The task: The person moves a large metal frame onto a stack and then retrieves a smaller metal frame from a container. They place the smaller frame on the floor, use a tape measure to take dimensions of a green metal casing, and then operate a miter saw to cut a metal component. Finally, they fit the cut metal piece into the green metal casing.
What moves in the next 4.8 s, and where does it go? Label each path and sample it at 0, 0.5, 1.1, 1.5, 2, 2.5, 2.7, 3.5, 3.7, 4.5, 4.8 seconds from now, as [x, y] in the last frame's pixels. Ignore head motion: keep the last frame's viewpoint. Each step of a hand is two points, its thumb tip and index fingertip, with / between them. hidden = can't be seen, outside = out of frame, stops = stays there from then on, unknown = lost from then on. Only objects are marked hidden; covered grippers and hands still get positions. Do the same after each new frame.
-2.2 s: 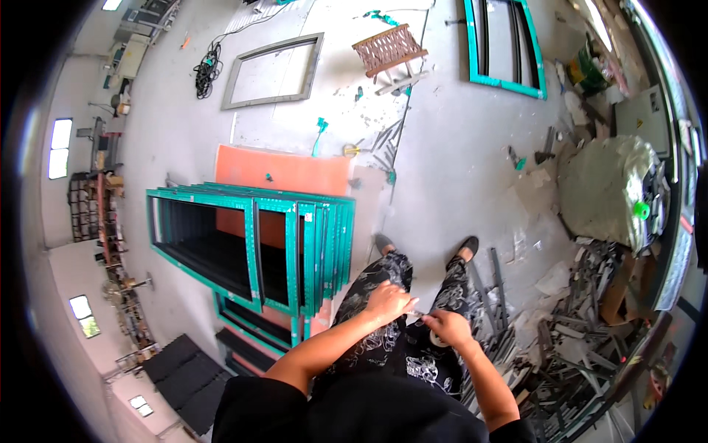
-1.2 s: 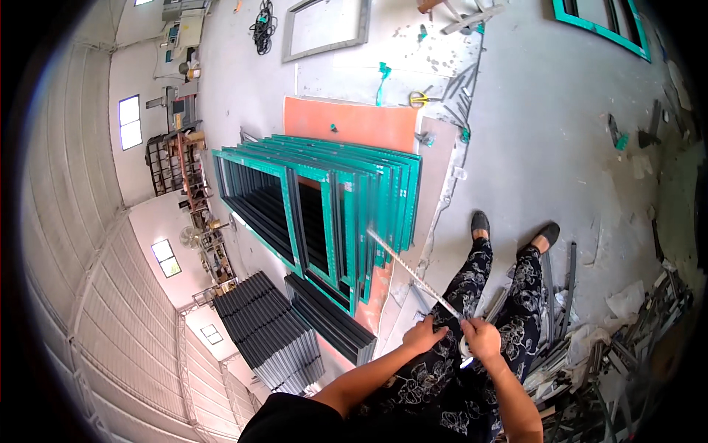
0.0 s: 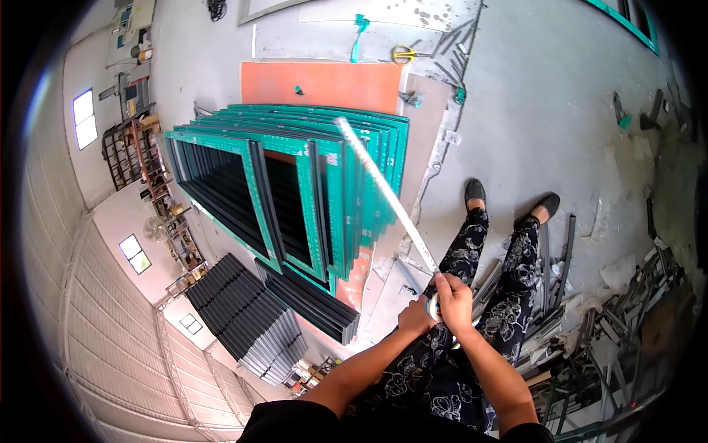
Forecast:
tape measure: [435, 309] [421, 286] [422, 269] [425, 257] [433, 242] [437, 231] [439, 225] [452, 206] [441, 206] [494, 226] [555, 279]
left hand: [444, 318]/[423, 302] [442, 318]/[423, 301] [453, 296]/[439, 282] [449, 304]/[442, 301] [455, 299]/[443, 293] [457, 299]/[440, 291] [457, 301]/[438, 291] [458, 300]/[443, 289] [457, 301]/[441, 291] [476, 277]/[464, 271] [469, 266]/[455, 259]
right hand: [438, 277]/[434, 284] [428, 258]/[425, 268] [428, 241]/[426, 252] [431, 233]/[428, 243] [440, 218]/[436, 229] [443, 210]/[440, 220] [445, 205]/[441, 215] [463, 186]/[457, 195] [447, 191]/[445, 199] [506, 203]/[497, 211] [571, 263]/[557, 271]

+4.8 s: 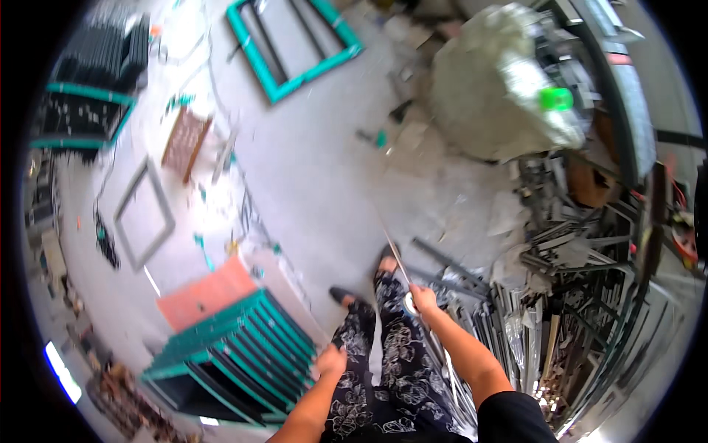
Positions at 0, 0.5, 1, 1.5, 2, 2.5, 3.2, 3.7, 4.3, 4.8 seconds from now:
tape measure: [412, 303] [458, 305] [483, 252] [545, 76] [502, 60] hidden hidden hidden hidden hidden
left hand: [343, 349]/[332, 351] [383, 295]/[366, 282] [526, 279]/[513, 253] [563, 87]/[552, 66] [542, 82]/[534, 70] [600, 87]/[594, 79] unknown
right hand: [411, 284]/[410, 297] [483, 289]/[469, 297] [540, 265]/[525, 256] [577, 286]/[569, 283] [594, 295]/[590, 292] [641, 240]/[636, 237] [691, 218]/[689, 214] unknown

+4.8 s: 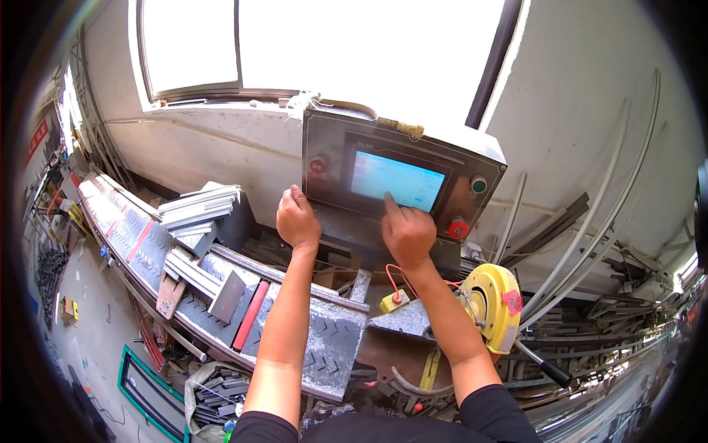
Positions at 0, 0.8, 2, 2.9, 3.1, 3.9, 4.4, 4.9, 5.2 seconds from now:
right hand: [392, 213]/[390, 194] [388, 212]/[384, 182] [413, 227]/[407, 207] [410, 234]/[407, 223] [412, 235]/[409, 225] [376, 382]/[375, 375] [433, 426]/[433, 426] [437, 431]/[438, 430] [451, 413]/[451, 411]

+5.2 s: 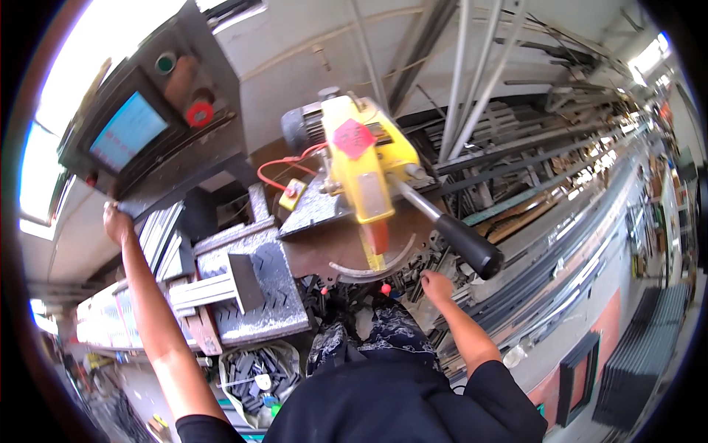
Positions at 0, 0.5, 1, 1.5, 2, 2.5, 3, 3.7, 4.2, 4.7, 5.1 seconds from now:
yellow miter saw head with handle: [358, 166] [358, 166] [358, 166] [358, 166] [358, 166] [358, 166] [358, 166] [372, 193] [380, 217] [364, 212] [365, 210]
dark gray metal strip: hidden hidden hidden [324, 243] [315, 242] [302, 244] [307, 237] [315, 233] [306, 235] [302, 234] [302, 231]
left hand: [112, 205]/[113, 205] [101, 225]/[103, 229] [98, 214]/[109, 215] [296, 271]/[281, 261] [281, 259]/[279, 257] [283, 252]/[279, 250] [287, 254]/[279, 249] [296, 250]/[286, 245] [287, 253]/[279, 248] [281, 254]/[271, 248] [278, 251]/[268, 245]
right hand: [425, 276]/[424, 273] [431, 194]/[438, 184] [445, 201]/[444, 191] [371, 234]/[366, 227] [342, 251]/[345, 241] [333, 232]/[334, 238] [317, 270]/[315, 271] [432, 314]/[452, 281] [419, 319]/[432, 320] [411, 318]/[421, 316] [407, 315]/[416, 314]

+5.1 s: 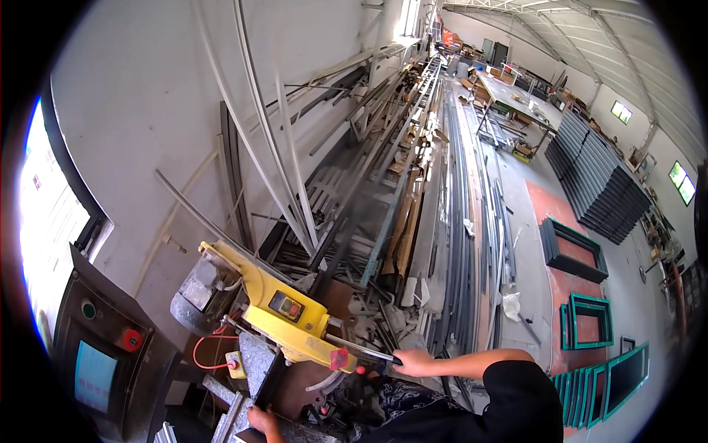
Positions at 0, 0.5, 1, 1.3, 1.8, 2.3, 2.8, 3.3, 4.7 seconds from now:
yellow miter saw head with handle: [297, 330] [303, 332] [237, 326] [253, 307] [253, 307] [253, 307] [253, 307] [253, 307] [249, 322]
dark gray metal strip: [271, 381] [275, 382] [297, 389] [335, 427] outside [310, 442] stops
dark gray metal strip: hidden hidden hidden hidden hidden [323, 348] [285, 379] stops
left hand: [270, 409]/[259, 411] [274, 406]/[263, 409] [302, 422]/[293, 424] outside outside [313, 400]/[301, 398] [281, 402]/[277, 401] [281, 404]/[267, 403] [277, 406]/[269, 407]
right hand: [394, 368]/[399, 360] [400, 365]/[404, 356] [299, 335]/[308, 306] [315, 249]/[316, 254] [332, 264]/[332, 260] [330, 296]/[325, 292] [302, 376]/[296, 369] [294, 357]/[299, 363] [343, 347]/[317, 304]

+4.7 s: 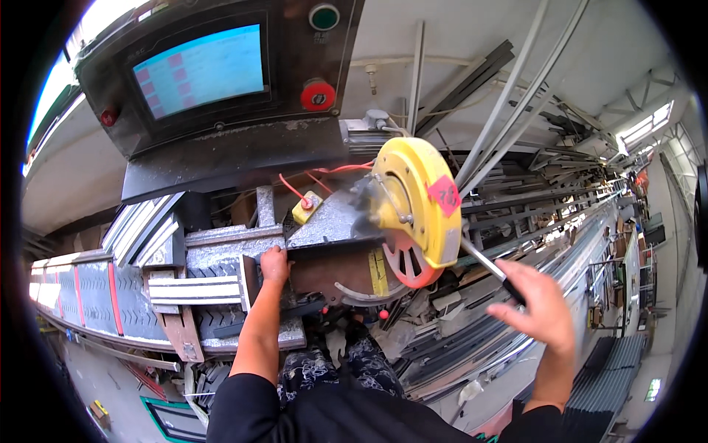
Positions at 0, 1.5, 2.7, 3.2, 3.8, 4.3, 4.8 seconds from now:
yellow miter saw head with handle: [418, 205] [388, 236] [424, 234] [431, 302] hidden hidden hidden
dark gray metal strip: [281, 316] [281, 316] [281, 316] [281, 316] [315, 435] outside outside
dark gray metal strip: [326, 250] [307, 239] [324, 257] [336, 363] outside outside outside
left hand: [292, 264]/[285, 258] [281, 252]/[266, 244] [296, 275]/[290, 262] [345, 384]/[338, 385] outside outside outside
right hand: [491, 310]/[505, 262] [412, 340]/[420, 337] [480, 316]/[495, 300] [486, 361]/[481, 347] outside outside outside

